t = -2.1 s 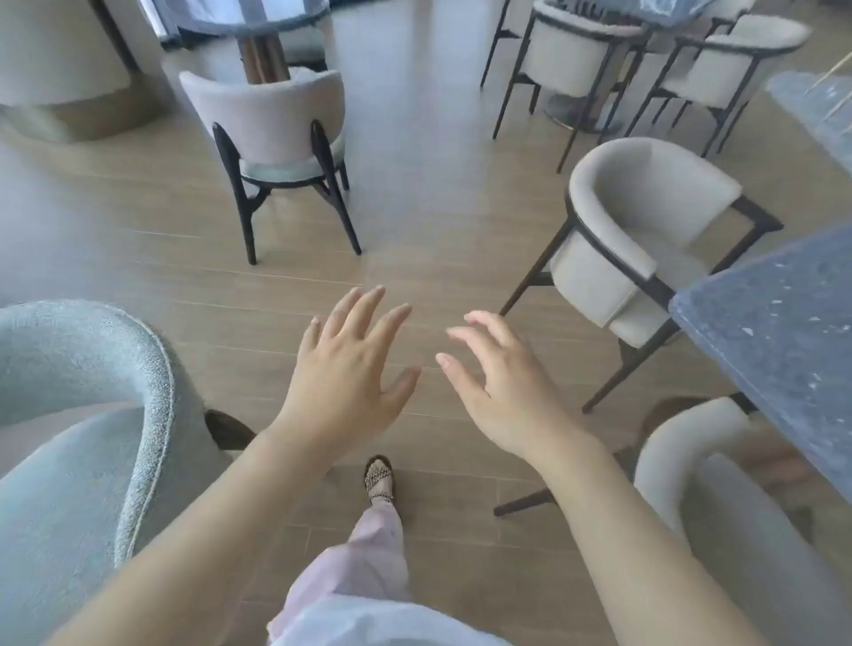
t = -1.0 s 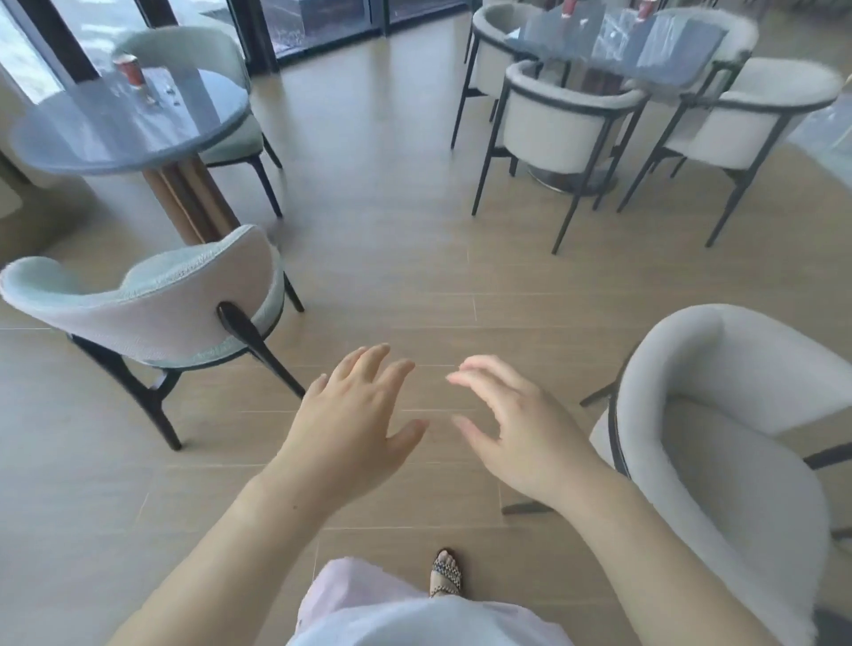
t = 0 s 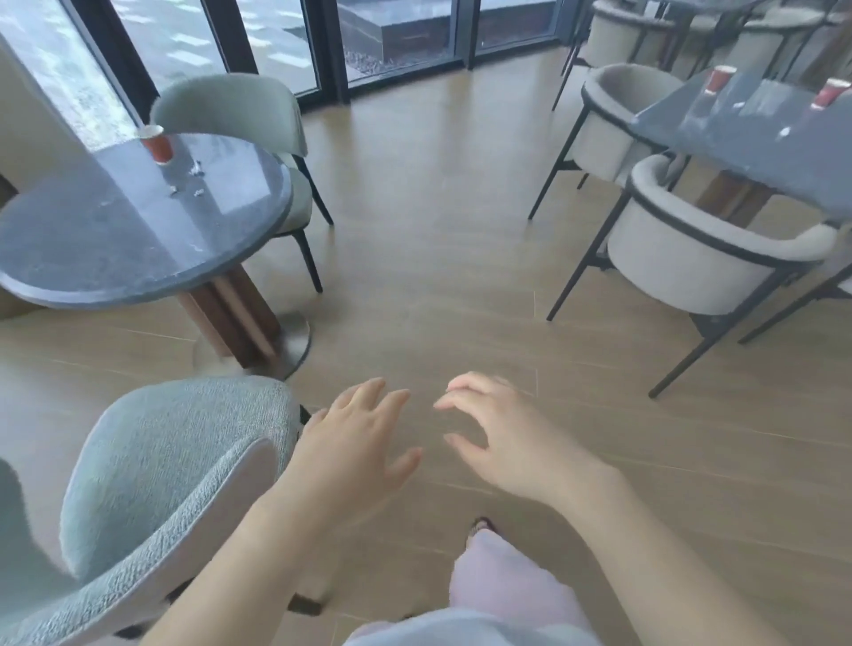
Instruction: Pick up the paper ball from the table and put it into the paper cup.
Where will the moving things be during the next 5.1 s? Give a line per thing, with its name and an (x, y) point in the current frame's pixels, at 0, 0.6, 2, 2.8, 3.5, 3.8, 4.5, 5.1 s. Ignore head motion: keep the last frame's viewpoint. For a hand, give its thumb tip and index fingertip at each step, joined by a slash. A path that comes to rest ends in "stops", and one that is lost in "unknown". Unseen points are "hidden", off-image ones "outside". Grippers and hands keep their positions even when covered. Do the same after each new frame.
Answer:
crumpled white paper ball: (172, 190) (172, 190) (172, 190) (172, 190) (172, 190) hidden hidden (173, 145)
crumpled white paper ball: (194, 170) (194, 170) (194, 170) (194, 170) (207, 174) (196, 167) (204, 171) (174, 134)
small white paper scrap: (198, 192) (198, 192) (198, 192) (198, 192) (205, 192) (181, 186) (198, 189) hidden
left hand: (425, 441)/(413, 379) (395, 188)/(379, 168) (202, 140)/(188, 142) (227, 186)/(213, 190) (201, 197)/(201, 196) (176, 189)/(169, 188) (194, 193)/(194, 193) (171, 140)/(169, 142)
right hand: (445, 430)/(432, 403) (405, 178)/(396, 174) (203, 127)/(192, 131) (233, 176)/(217, 180) (205, 171)/(204, 178) (196, 164)/(192, 169) (201, 168)/(199, 174) (174, 132)/(169, 132)

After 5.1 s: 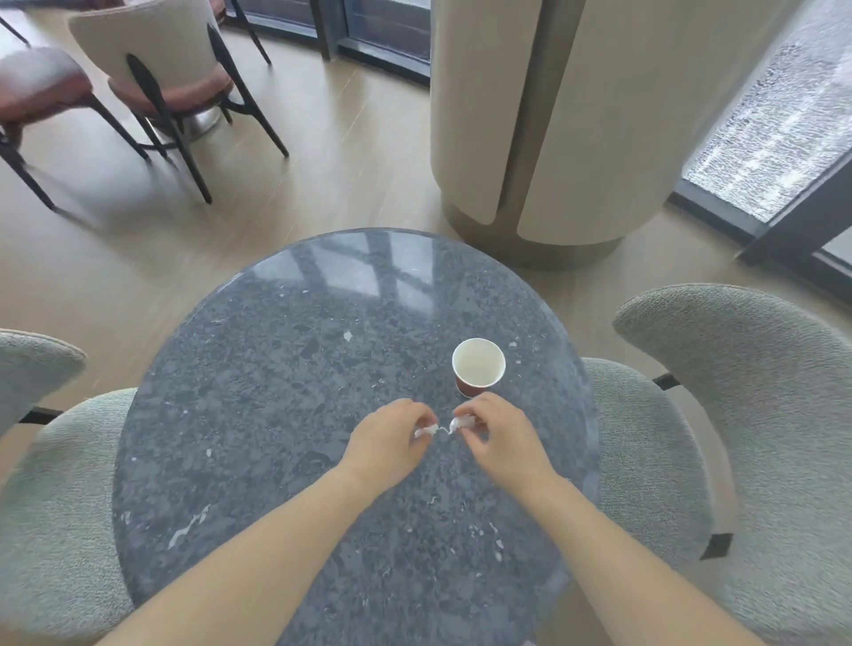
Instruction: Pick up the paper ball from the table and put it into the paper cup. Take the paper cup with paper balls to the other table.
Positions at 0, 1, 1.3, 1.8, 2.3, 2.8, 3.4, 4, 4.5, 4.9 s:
red paper cup: (478, 368) (478, 368) (484, 371) (480, 370) (469, 423) (501, 596) outside hidden hidden hidden
left hand: (429, 427)/(433, 420) (443, 373)/(449, 350) (452, 381)/(460, 360) (453, 386)/(461, 362) (458, 437)/(460, 432) (456, 636)/(487, 607) outside unknown
right hand: (462, 425)/(455, 417) (481, 372)/(472, 355) (479, 394)/(482, 385) (492, 391)/(483, 387) (489, 452)/(488, 445) outside outside unknown

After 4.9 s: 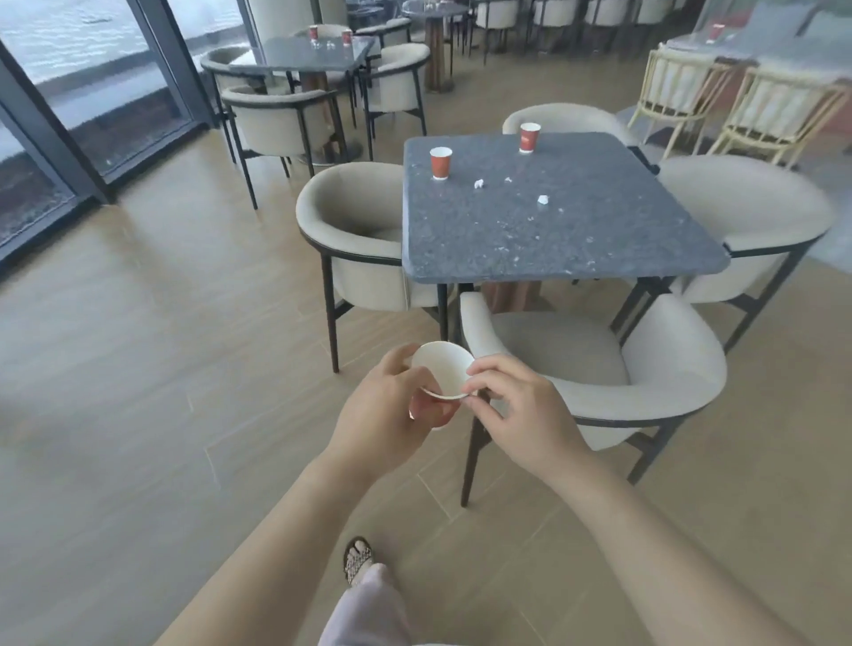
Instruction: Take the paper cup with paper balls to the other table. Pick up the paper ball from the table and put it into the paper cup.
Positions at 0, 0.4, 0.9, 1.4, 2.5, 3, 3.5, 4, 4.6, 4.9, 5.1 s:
red paper cup: (439, 382) (437, 313) (405, 230) (437, 186) (468, 181) stops
crumpled white paper ball: (479, 184) (479, 184) (479, 184) (479, 184) (479, 184) (479, 184) (479, 184) (479, 184) (476, 181) (483, 186) (505, 187)
small white paper scrap: (509, 180) (509, 180) (509, 180) (509, 180) (509, 180) (509, 180) (503, 186) (488, 186) (487, 196) (508, 194) (528, 194)
left hand: (439, 402)/(434, 396) (432, 323)/(435, 305) (391, 238)/(397, 206) (419, 195)/(430, 176) (465, 161)/(474, 152) (470, 184)/(479, 173) (474, 193)/(478, 179) (473, 191)/(477, 177) (472, 185)/(482, 179) (480, 184)/(486, 189) (503, 185)/(509, 189)
right hand: (466, 399)/(466, 393) (460, 323)/(458, 319) (414, 236)/(413, 233) (443, 191)/(442, 189) (477, 175)/(481, 176) (493, 185)/(498, 182) (501, 181)/(502, 179) (486, 181)/(484, 177) (491, 192)/(486, 192) (512, 190)/(508, 189) (532, 188)/(529, 188)

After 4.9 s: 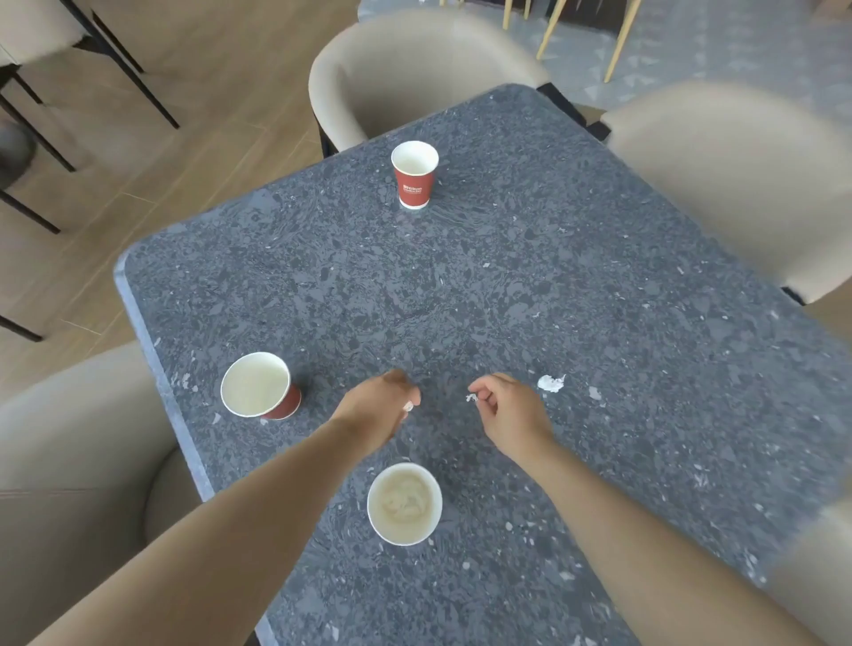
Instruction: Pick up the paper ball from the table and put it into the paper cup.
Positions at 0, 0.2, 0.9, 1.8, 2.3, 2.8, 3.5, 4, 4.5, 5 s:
red paper cup: (405, 503) (405, 503) (405, 503) (405, 503) (401, 465) (417, 401) (452, 298) (449, 236) (451, 234) (454, 241)
red paper cup: (261, 388) (261, 388) (261, 388) (261, 388) (262, 383) (331, 354) (395, 217) (412, 124) (408, 168) (402, 222)
red paper cup: (414, 174) (414, 174) (414, 174) (414, 174) (414, 174) (414, 174) (414, 174) (414, 174) (412, 192) (406, 247)
crumpled white paper ball: (409, 405) (461, 387) (466, 400) hidden hidden hidden hidden hidden hidden hidden
small white paper scrap: (471, 397) (518, 384) (503, 404) hidden hidden hidden hidden hidden hidden hidden
crumpled white paper ball: (551, 384) (546, 388) (524, 403) hidden hidden hidden hidden hidden hidden hidden
left hand: (398, 403)/(414, 397) (454, 386)/(466, 380) (463, 400)/(477, 393) (348, 505)/(360, 466) (266, 419)/(283, 380) (312, 377)/(341, 357) (389, 222)/(406, 211) (406, 129)/(420, 114) (411, 169)/(418, 164) (403, 226)/(405, 217)
right hand: (484, 396)/(470, 391) (529, 383)/(517, 377) (515, 406)/(507, 400) (421, 507)/(411, 477) (427, 446)/(412, 435) (444, 392)/(435, 379) (480, 292)/(471, 280) (469, 224)/(467, 213) (467, 223)/(468, 216) (456, 256)/(445, 243)

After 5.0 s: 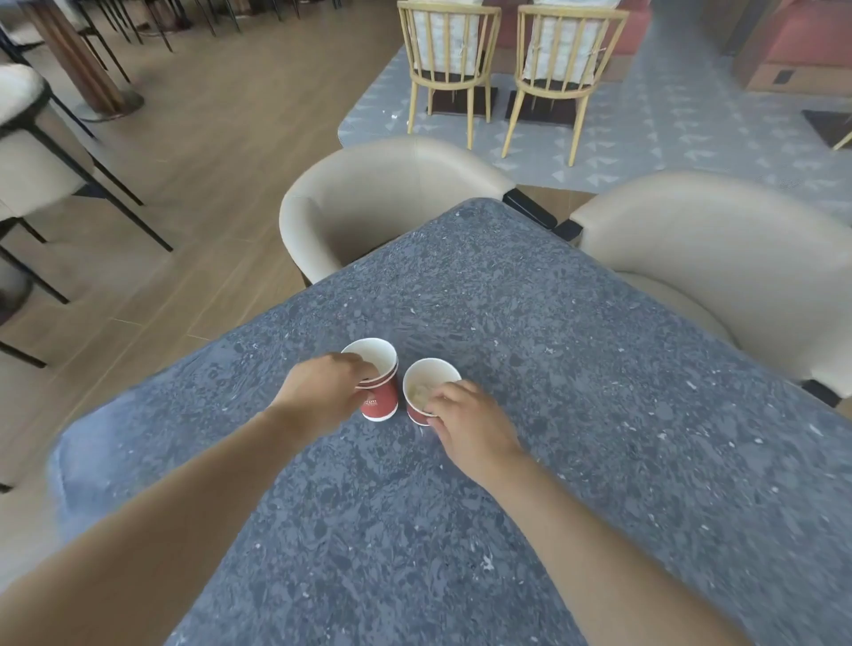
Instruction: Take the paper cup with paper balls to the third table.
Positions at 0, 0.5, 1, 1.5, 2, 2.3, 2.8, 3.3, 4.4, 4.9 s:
red paper cup: (430, 392) (429, 559) outside hidden hidden hidden hidden hidden outside outside
red paper cup: (371, 372) (328, 619) hidden hidden hidden hidden hidden hidden outside outside
red paper cup: (378, 398) (348, 623) outside hidden hidden hidden hidden hidden outside outside
left hand: (369, 385)/(372, 371) (322, 609)/(346, 565) unknown
right hand: (432, 414)/(420, 398) (429, 604)/(416, 591) outside unknown

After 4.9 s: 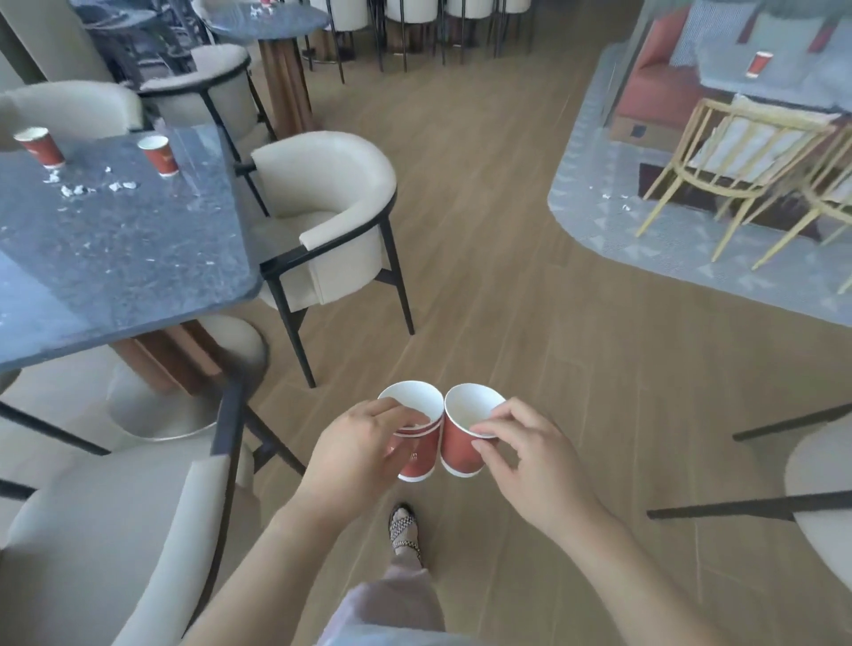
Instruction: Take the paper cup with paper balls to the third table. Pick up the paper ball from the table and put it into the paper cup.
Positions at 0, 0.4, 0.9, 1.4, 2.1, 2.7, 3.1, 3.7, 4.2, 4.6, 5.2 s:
red paper cup: (471, 428) (456, 230) (476, 134) (465, 74) (393, 33) (341, 28) (281, 24) (190, 25) (111, 37) (113, 59) (121, 97)
red paper cup: (413, 424) (415, 229) (449, 132) (444, 78) (377, 40) (328, 29) (270, 25) (185, 31) (114, 39) (129, 60) (142, 98)
red paper cup: (418, 457) (417, 248) (451, 145) (447, 87) (383, 47) (337, 34) (279, 29) (197, 35) (127, 42) (140, 62) (152, 98)
left hand: (409, 439)/(424, 425) (412, 239)/(424, 232) (447, 140)/(454, 135) (443, 85)/(447, 80) (380, 47)/(380, 41) (334, 34)/(332, 30) (278, 30)/(275, 27) (195, 37)/(190, 32) (127, 45)/(122, 40) (141, 64)/(135, 58) (147, 98)/(146, 100)
right hand: (477, 446)/(472, 438) (458, 242)/(454, 238) (480, 139)/(477, 137) (467, 81)/(464, 80) (398, 40)/(396, 38) (347, 31)/(345, 28) (288, 26)/(285, 25) (198, 28)/(195, 27) (119, 40)/(117, 38) (118, 61)/(119, 59) (128, 96)/(132, 99)

